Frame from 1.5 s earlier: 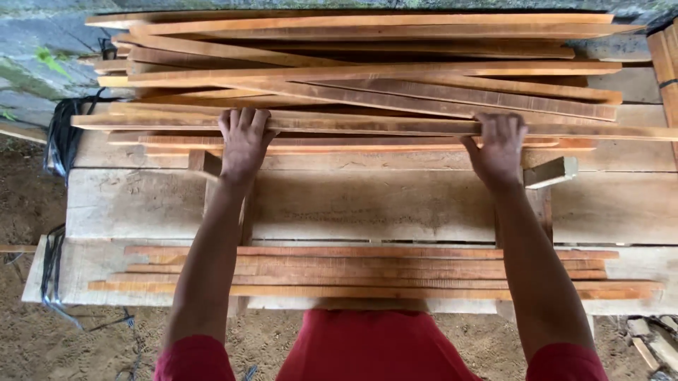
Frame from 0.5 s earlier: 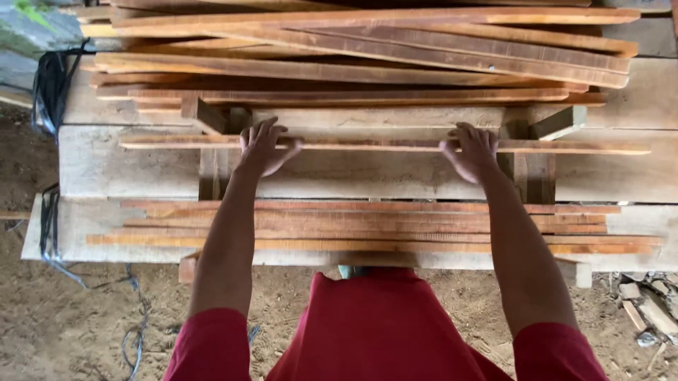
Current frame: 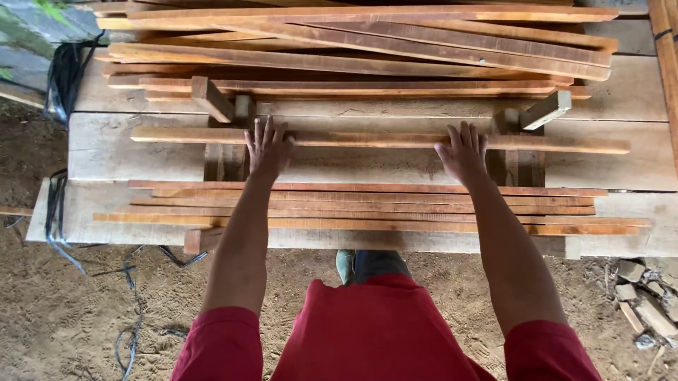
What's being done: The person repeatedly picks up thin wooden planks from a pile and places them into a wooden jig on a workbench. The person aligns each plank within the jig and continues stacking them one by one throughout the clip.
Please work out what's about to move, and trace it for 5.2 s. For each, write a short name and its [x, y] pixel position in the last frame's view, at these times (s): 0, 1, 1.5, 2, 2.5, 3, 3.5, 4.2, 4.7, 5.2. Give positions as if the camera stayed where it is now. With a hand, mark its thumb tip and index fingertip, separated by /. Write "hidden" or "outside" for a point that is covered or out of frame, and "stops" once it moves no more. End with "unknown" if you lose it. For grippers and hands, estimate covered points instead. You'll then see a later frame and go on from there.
thin tan-brown wooden plank: [379, 140] [380, 157] [379, 162] [377, 168] [378, 177] [381, 171] stops
thin orange plank with dark patch: [366, 14] [366, 14] [366, 14] [366, 14] [366, 14] [366, 14] [366, 14] [369, 17] [373, 98] [382, 131]
left hand: [292, 141]/[286, 123] [283, 163]/[280, 146] [284, 167]/[279, 153] [288, 169]/[286, 163] [286, 166]/[284, 170] [295, 154]/[281, 158] [256, 29]/outside [268, 27]/[258, 13] [271, 105]/[254, 89] [287, 138]/[273, 126]
right hand: [437, 146]/[449, 125] [448, 160]/[452, 149] [436, 167]/[448, 152] [440, 166]/[442, 164] [447, 163]/[450, 174] [446, 140]/[452, 150] [445, 29]/[450, 4] [441, 18]/[447, 6] [469, 99]/[482, 85] [436, 136]/[444, 119]

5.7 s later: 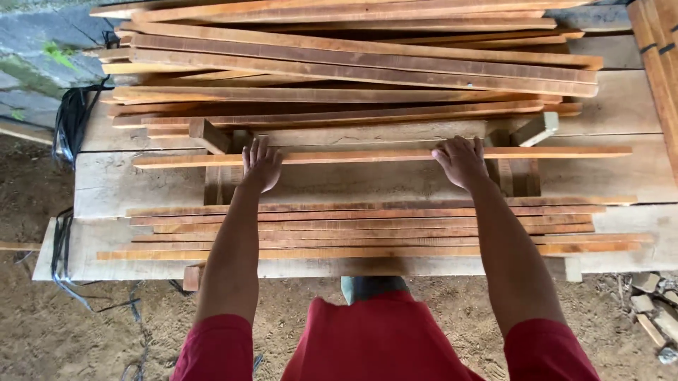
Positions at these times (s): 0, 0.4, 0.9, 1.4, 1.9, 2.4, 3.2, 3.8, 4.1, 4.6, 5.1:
thin orange plank with dark patch: [379, 157] [380, 160] [377, 173] [380, 176] [378, 186] [380, 193] stops
long curved light-orange plank: [362, 47] [362, 47] [362, 47] [362, 47] [362, 47] [362, 47] [362, 47] [362, 47] [346, 46] [336, 74] [293, 72]
left hand: [283, 159]/[277, 152] [283, 164]/[278, 147] [285, 176]/[276, 165] [281, 191]/[269, 175] [291, 191]/[283, 183] [287, 188]/[284, 192] [290, 176]/[284, 188] [276, 60]/[268, 41] [280, 48]/[273, 25] [276, 71]/[272, 53] [286, 73]/[272, 57]
right hand: [435, 153]/[438, 148] [437, 158]/[440, 143] [436, 178]/[443, 165] [434, 177]/[440, 170] [431, 191]/[436, 176] [434, 185]/[440, 193] [429, 166]/[434, 172] [425, 53]/[427, 31] [406, 40]/[419, 35] [414, 75]/[419, 58] [434, 63]/[434, 48]

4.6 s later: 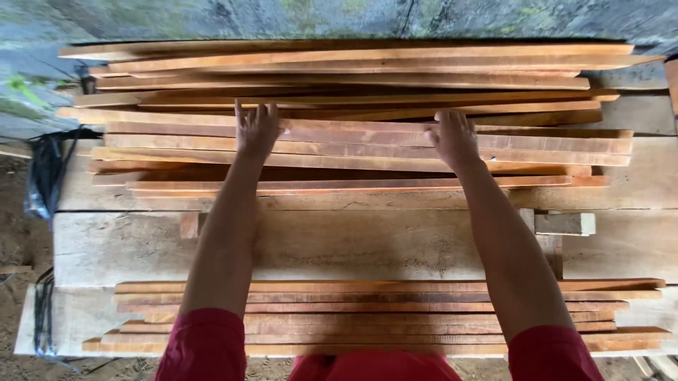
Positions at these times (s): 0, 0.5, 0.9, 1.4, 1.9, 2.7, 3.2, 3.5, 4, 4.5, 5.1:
long curved light-orange plank: [344, 125] [298, 135] [316, 148] [348, 162] [364, 225] [375, 232] [383, 224] [379, 228] [378, 243] [379, 248] [374, 252]
left hand: [277, 121]/[273, 105] [289, 148]/[273, 136] [293, 175]/[287, 178] [243, 206]/[233, 216] [281, 245]/[268, 235] [300, 241]/[293, 221] [301, 232]/[295, 215] [297, 239]/[289, 228] [296, 256]/[289, 247] [306, 249]/[296, 253] [306, 258]/[301, 256]
right hand: [431, 134]/[438, 117] [457, 137]/[459, 123] [460, 156]/[473, 135] [484, 177]/[499, 153] [451, 239]/[472, 237] [435, 245]/[442, 229] [434, 234]/[440, 221] [436, 244]/[443, 227] [435, 258]/[450, 250] [445, 254]/[452, 262] [430, 269]/[444, 267]

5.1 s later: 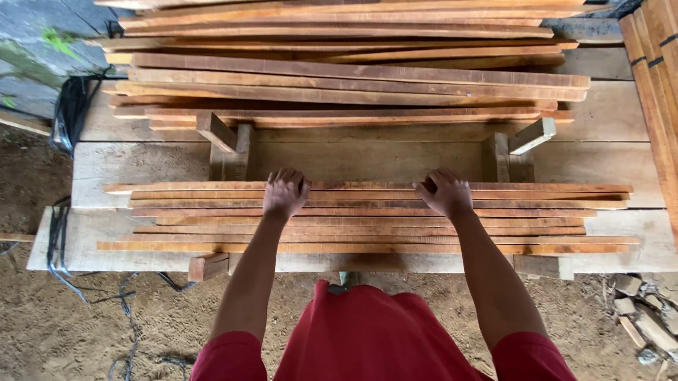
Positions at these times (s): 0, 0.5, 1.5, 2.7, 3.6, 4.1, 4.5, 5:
long curved light-orange plank: [369, 186] [374, 183] [376, 183] [375, 181] [378, 174] [380, 163] [381, 152] [383, 149]
left hand: [306, 183]/[301, 181] [305, 177]/[300, 178] [305, 201]/[297, 181] [308, 197]/[304, 180] [313, 175]/[309, 170] [299, 171]/[297, 160] [300, 171]/[295, 149] [312, 187]/[306, 181]
right hand: [419, 186]/[432, 183] [415, 183]/[430, 179] [418, 191]/[421, 185] [417, 194]/[424, 184] [423, 178]/[427, 166] [433, 162]/[447, 159] [445, 165]/[456, 148] [410, 193]/[420, 186]

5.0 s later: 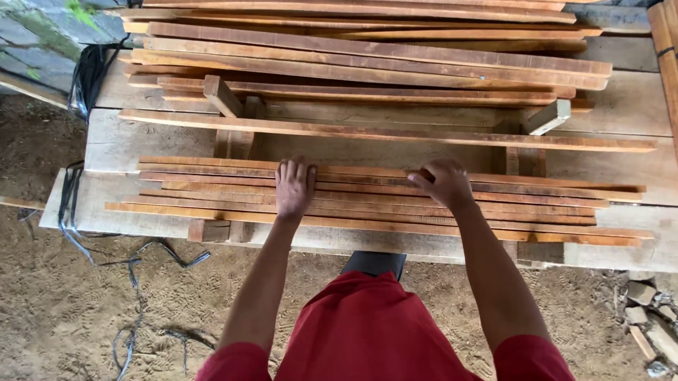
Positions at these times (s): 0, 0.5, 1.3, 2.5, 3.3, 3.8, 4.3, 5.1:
thin tan-brown wooden plank: [387, 181] [387, 181] [387, 181] [388, 174] [388, 162] [387, 150] stops
thin orange plank with dark patch: [389, 173] [391, 165] [393, 140] stops
thin reddish wooden plank: [373, 188] [373, 188] [373, 188] [373, 188] [373, 188] [373, 188] [372, 187] [376, 171]
left hand: [314, 168]/[308, 162] [318, 171]/[319, 159] [318, 169]/[314, 149] [320, 170]/[315, 163] [312, 169]/[311, 154] [320, 175]/[315, 156] [323, 179]/[320, 169] [318, 179]/[312, 166]
right hand: [411, 178]/[422, 172] [416, 173]/[428, 157] [434, 157]/[445, 141] [405, 184]/[416, 166] [425, 163]/[435, 156] [433, 170]/[436, 152] [399, 191]/[410, 191] [411, 166]/[420, 165]

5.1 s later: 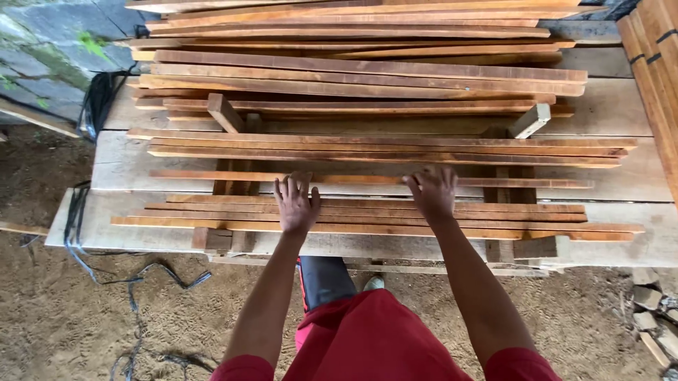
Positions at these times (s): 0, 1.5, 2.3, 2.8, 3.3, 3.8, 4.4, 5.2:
thin reddish wooden plank: [371, 179] [370, 163] stops
shorter orange-brown wooden plank: [375, 203] [372, 194] [375, 180] [376, 171] stops
thin brown wooden plank: [366, 212] [366, 212] [366, 212] [366, 212] [366, 202] [367, 195] [368, 183] [367, 177]
left hand: [315, 188]/[309, 176] [327, 194]/[325, 185] [318, 189]/[312, 173] [320, 189]/[310, 173] [335, 203]/[329, 195] [329, 195]/[323, 190] [327, 195]/[315, 178] [337, 212]/[335, 204]
right hand: [405, 175]/[414, 173] [392, 207]/[402, 186] [400, 188]/[415, 176] [395, 204]/[408, 194] [391, 199]/[404, 203] [388, 198]/[401, 188] [406, 194]/[419, 178] [385, 208]/[400, 215]

